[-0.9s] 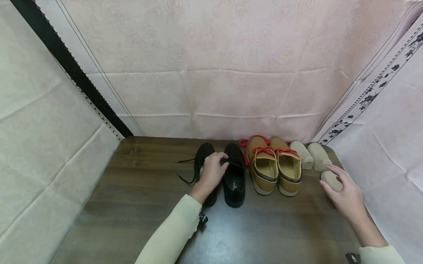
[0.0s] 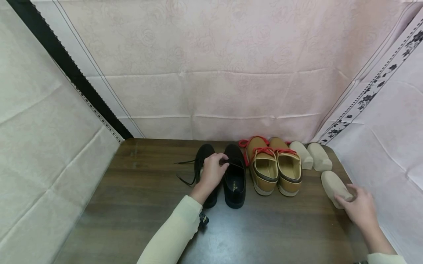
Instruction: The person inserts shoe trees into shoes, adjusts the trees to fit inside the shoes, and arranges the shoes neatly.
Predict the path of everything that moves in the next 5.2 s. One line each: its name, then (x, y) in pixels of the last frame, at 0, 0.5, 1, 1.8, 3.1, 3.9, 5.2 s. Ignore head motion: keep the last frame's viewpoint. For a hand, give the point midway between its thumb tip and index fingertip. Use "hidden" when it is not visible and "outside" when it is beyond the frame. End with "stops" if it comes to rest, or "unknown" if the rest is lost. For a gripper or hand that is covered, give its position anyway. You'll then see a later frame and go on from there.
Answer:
cream foam shoe tree: (335, 189) (337, 189) (337, 189) (336, 188) (324, 171) (307, 165) (278, 172)
right hand: (341, 190) (343, 195) (344, 196) (343, 195) (331, 180) (315, 176) (288, 178)

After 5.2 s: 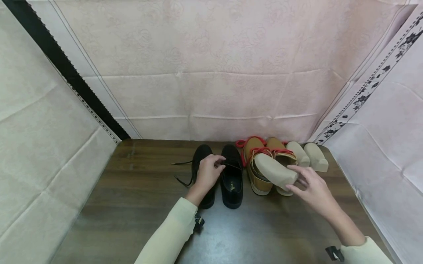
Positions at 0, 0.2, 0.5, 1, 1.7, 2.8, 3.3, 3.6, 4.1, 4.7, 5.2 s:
cream foam shoe tree: (275, 172) (272, 172) (267, 174) (260, 178) (253, 182) (246, 181) (243, 180) (239, 179) (235, 178) stops
black lace-up shoe: (231, 177) (231, 176) (231, 177) (231, 177) (229, 176) (230, 183) (230, 184) stops
right hand: (285, 177) (282, 178) (278, 179) (272, 180) (265, 182) (254, 181) (250, 177) (246, 176) (241, 175) (239, 174) (236, 174)

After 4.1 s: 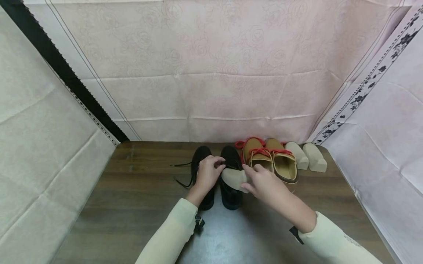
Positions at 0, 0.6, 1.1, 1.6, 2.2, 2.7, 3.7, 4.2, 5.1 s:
right hand: (241, 176) (238, 175) (236, 175) (233, 174) (232, 173) (231, 171) stops

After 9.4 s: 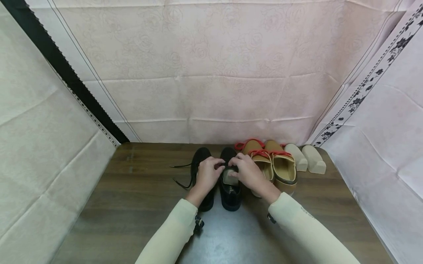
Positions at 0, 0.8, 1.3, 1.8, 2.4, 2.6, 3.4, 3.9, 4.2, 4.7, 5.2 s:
cream foam shoe tree: (230, 177) (230, 175) (229, 176) (229, 176) (229, 175) (229, 175) (229, 175) (224, 176) (224, 175) (222, 175) (213, 172)
black lace-up shoe: (230, 183) (230, 181) (229, 182) (230, 180) (230, 180) (230, 179) (230, 179) (224, 179) (224, 179) (222, 178) (214, 176)
left hand: (224, 165) (224, 165) (224, 165) (222, 163) (201, 159) (195, 164) (194, 177) (194, 178) (195, 178) (192, 178) (184, 176)
right hand: (227, 171) (227, 169) (227, 169) (229, 165) (236, 168) (236, 170) (238, 177) (231, 177) (231, 177) (228, 176) (220, 174)

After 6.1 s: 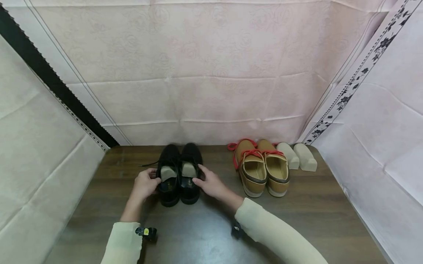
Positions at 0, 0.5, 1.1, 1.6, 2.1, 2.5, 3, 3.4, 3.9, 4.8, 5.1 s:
cream foam shoe tree: (188, 170) (182, 169) (178, 168) stops
black lace-up shoe: (190, 174) (184, 172) (181, 172) stops
black lace-up shoe: (169, 175) (162, 173) (159, 173) stops
left hand: (158, 175) (151, 173) (146, 171) (146, 169) (150, 160) (165, 158) (187, 162) (203, 167) (214, 172) (212, 168) (212, 168)
right hand: (194, 171) (187, 170) (183, 169) (187, 168) (200, 166) (211, 165) (232, 167) (249, 167) (263, 166) (261, 168) (258, 169)

